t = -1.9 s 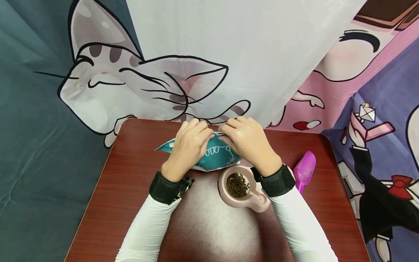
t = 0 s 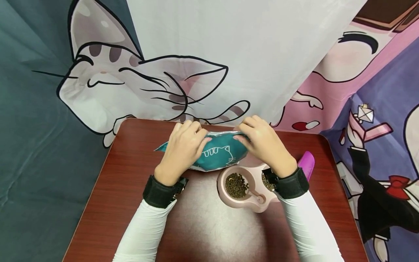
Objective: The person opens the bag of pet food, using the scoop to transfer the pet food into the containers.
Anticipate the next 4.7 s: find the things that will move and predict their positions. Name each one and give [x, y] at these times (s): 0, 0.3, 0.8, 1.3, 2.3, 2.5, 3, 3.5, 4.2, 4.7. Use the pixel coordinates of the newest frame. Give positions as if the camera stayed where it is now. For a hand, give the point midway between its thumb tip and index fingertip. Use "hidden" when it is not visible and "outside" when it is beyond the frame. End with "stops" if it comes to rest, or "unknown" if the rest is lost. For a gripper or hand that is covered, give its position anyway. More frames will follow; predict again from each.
left hand: [204, 137] [203, 139] [204, 139] [209, 136] [208, 134] [206, 133] [174, 133] [152, 144] [174, 139] [185, 138]
right hand: [230, 135] [231, 136] [216, 135] [216, 135] [215, 130] [221, 128] [259, 126] [287, 142] [258, 137] [225, 131]

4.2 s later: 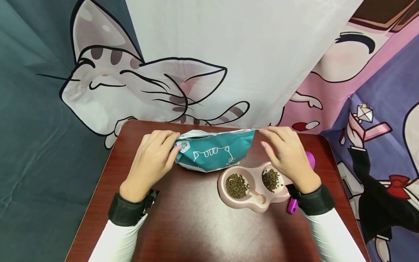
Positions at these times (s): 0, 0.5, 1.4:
left hand: [174, 140] [184, 138] [185, 137]
right hand: [257, 137] [224, 131] [202, 136]

